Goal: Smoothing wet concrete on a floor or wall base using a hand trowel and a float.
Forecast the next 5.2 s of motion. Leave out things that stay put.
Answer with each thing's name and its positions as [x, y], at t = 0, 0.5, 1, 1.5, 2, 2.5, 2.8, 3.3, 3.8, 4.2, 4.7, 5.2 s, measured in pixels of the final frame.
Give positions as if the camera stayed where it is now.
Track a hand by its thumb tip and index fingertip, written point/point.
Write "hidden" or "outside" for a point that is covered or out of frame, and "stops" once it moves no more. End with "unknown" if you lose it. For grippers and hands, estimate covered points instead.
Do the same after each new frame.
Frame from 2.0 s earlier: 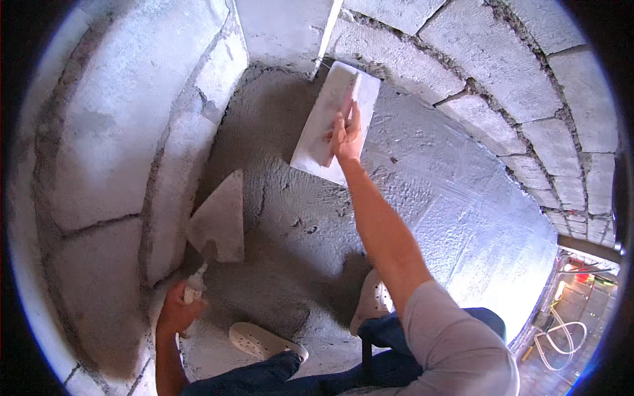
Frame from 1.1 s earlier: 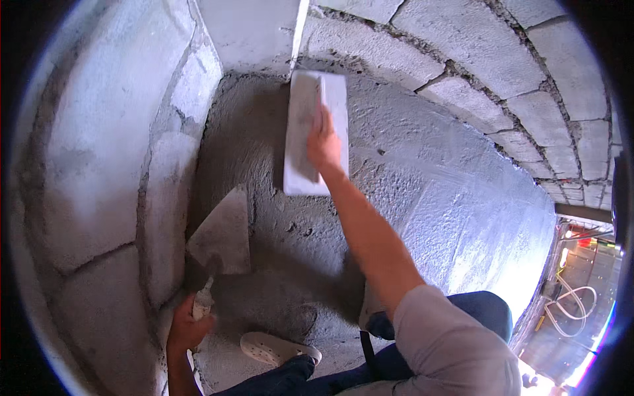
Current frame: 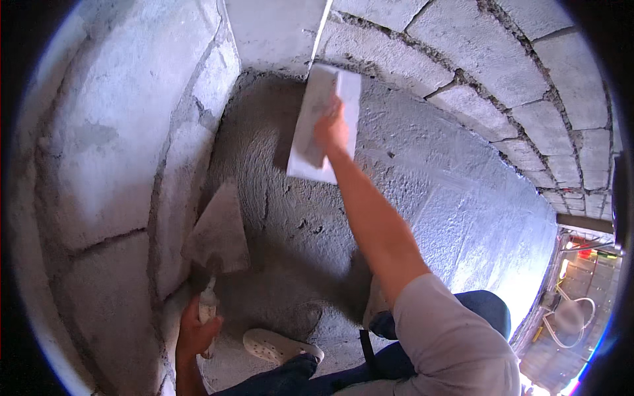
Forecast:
white rectangular float: [325, 123] [320, 145] [341, 140] [343, 124] [341, 122] [329, 124] [386, 140] [345, 138] [445, 152] [419, 164] [373, 196] [344, 192]
pointed metal hand trowel: [217, 242] [217, 237] [217, 233] [210, 235] [209, 239] [225, 231] [216, 240] [219, 234] [206, 234] [205, 207] [224, 141] [237, 139]
left hand: [218, 319]/[214, 305] [217, 315]/[212, 300] [218, 312]/[214, 296] [217, 314]/[214, 299] [216, 315]/[212, 298] [221, 309]/[217, 294] [218, 315]/[213, 300] [218, 313]/[215, 295] [207, 317]/[201, 294] [192, 292]/[177, 266] [211, 236]/[203, 218] [219, 237]/[214, 214]
right hand: [329, 117]/[340, 100] [322, 135]/[331, 117] [341, 130]/[350, 115] [346, 120]/[357, 104] [338, 114]/[347, 101] [330, 115]/[338, 101] [391, 133]/[398, 121] [348, 131]/[355, 115] [439, 149]/[442, 142] [429, 165]/[429, 152] [386, 199]/[378, 184] [354, 200]/[342, 189]

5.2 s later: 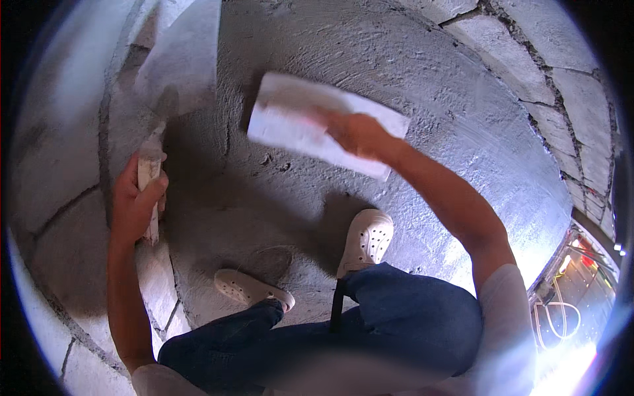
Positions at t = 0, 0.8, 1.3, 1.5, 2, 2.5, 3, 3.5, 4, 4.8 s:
white rectangular float: [327, 124] [295, 142] [426, 70] [420, 45] [401, 62] [348, 40] [359, 49] [375, 37] [382, 30] [359, 44]
pointed metal hand trowel: [178, 73] [167, 126] [154, 144] [157, 150] [167, 152] [163, 161] [166, 177] [168, 168] [168, 173] [172, 169]
left hand: [159, 184]/[159, 157] [161, 236]/[154, 215] [153, 246]/[145, 225] [155, 254]/[148, 235] [162, 251]/[154, 226] [162, 261]/[153, 237] [167, 269]/[158, 248] [169, 263]/[162, 242] [170, 267]/[164, 250] [173, 265]/[168, 245]
right hand: [339, 134]/[326, 119] [298, 152]/[275, 138] [432, 73]/[431, 63] [425, 47]/[424, 34] [409, 60]/[401, 50] [341, 34]/[341, 23] [360, 41]/[358, 34] [364, 32]/[363, 25] [368, 28]/[366, 20] [350, 43]/[348, 32]

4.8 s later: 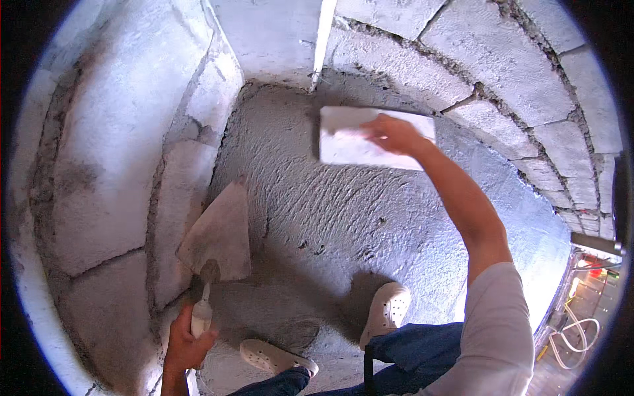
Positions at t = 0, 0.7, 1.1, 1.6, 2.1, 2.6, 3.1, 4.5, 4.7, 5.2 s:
white rectangular float: [376, 137] [337, 170] [371, 139] [315, 150] [318, 145] [297, 137] [313, 131] [339, 149] [333, 145] [299, 127]
pointed metal hand trowel: [216, 245] [218, 238] [201, 250] [209, 248] [206, 242] [213, 240] [213, 238] [214, 249] [217, 249] [227, 242]
right hand: [369, 136]/[367, 124] [327, 176]/[325, 167] [368, 137]/[364, 125] [305, 145]/[305, 130] [301, 139]/[305, 128] [284, 131]/[288, 120] [294, 125]/[300, 115] [335, 144]/[325, 128] [325, 141]/[326, 122] [282, 121]/[287, 112]

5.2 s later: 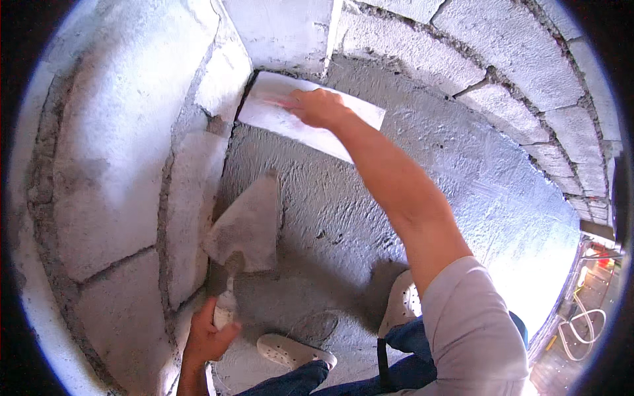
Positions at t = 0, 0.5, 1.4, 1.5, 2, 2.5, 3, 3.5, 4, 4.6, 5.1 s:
white rectangular float: [311, 115] [365, 127] [313, 112] [308, 117] [311, 127] [330, 122] [320, 112] [307, 124] [321, 128] [396, 129] [320, 110]
pointed metal hand trowel: [243, 236] [232, 241] [243, 235] [246, 234] [242, 233] [230, 237] [219, 234] [201, 224] [208, 225] [203, 236] [222, 239]
left hand: [237, 325]/[230, 304] [231, 331]/[219, 305] [236, 328]/[228, 307] [238, 327]/[230, 305] [237, 325]/[230, 305] [232, 327]/[225, 305] [227, 329]/[218, 309] [212, 329]/[202, 312] [219, 328]/[210, 314] [217, 335]/[206, 315] [228, 336]/[215, 312]
right hand: [294, 109]/[297, 100] [357, 127]/[356, 107] [295, 110]/[296, 94] [292, 117]/[291, 102] [294, 123]/[294, 111] [311, 120]/[312, 111] [301, 109]/[306, 98] [292, 127]/[293, 117] [308, 131]/[304, 117] [386, 127]/[384, 109] [309, 108]/[304, 97]

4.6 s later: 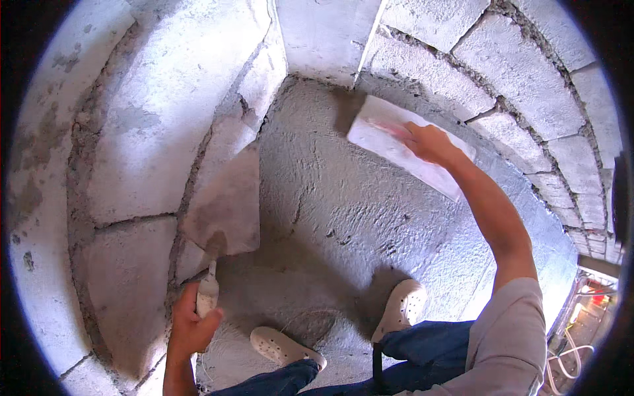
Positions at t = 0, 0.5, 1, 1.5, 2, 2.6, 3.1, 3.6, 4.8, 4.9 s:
white rectangular float: [411, 146] [344, 119] [385, 137] [415, 146] [403, 119] [402, 128] [413, 125] [407, 117] [441, 152] [459, 169]
pointed metal hand trowel: [223, 215] [242, 219] [238, 212] [229, 216] [243, 216] [251, 221] [241, 219] [250, 217] [255, 193] [262, 177]
left hand: [219, 312]/[211, 292] [231, 313]/[222, 288] [226, 306]/[219, 284] [221, 308]/[213, 288] [230, 301]/[223, 283] [235, 307]/[230, 287] [231, 305]/[227, 283] [234, 305]/[231, 285] [226, 279]/[220, 256] [229, 264]/[224, 242]
right hand: [402, 142]/[401, 126] [335, 116]/[331, 106] [378, 135]/[379, 122] [411, 143]/[411, 127] [397, 114]/[399, 104] [401, 126]/[400, 112] [409, 125]/[409, 110] [403, 119]/[403, 106] [437, 153]/[434, 138] [461, 171]/[460, 156]

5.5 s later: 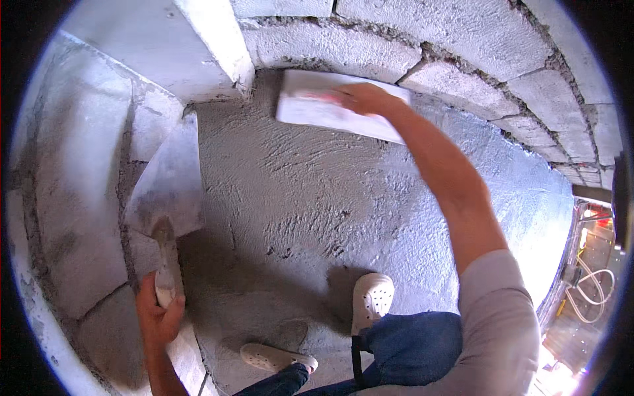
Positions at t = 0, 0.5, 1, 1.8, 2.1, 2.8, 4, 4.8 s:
white rectangular float: [343, 105] [358, 104] [398, 139] [460, 237] [470, 205] [452, 235] [365, 160] [453, 228]
pointed metal hand trowel: [166, 194] [162, 221] [167, 216] [196, 193] [185, 191] [231, 170] [201, 190] [198, 169]
left hand: [178, 297]/[163, 276] [180, 316]/[166, 293] [177, 309]/[166, 287] [186, 286]/[177, 262] [174, 288]/[162, 261] [208, 255]/[203, 237] [182, 290]/[165, 263] [174, 257]/[165, 230]
right hand: [340, 103]/[334, 90] [359, 103]/[355, 88] [404, 144]/[397, 134] [464, 237]/[468, 231] [471, 204]/[473, 197] [455, 238]/[455, 234] [377, 149]/[360, 148] [458, 235]/[459, 228]

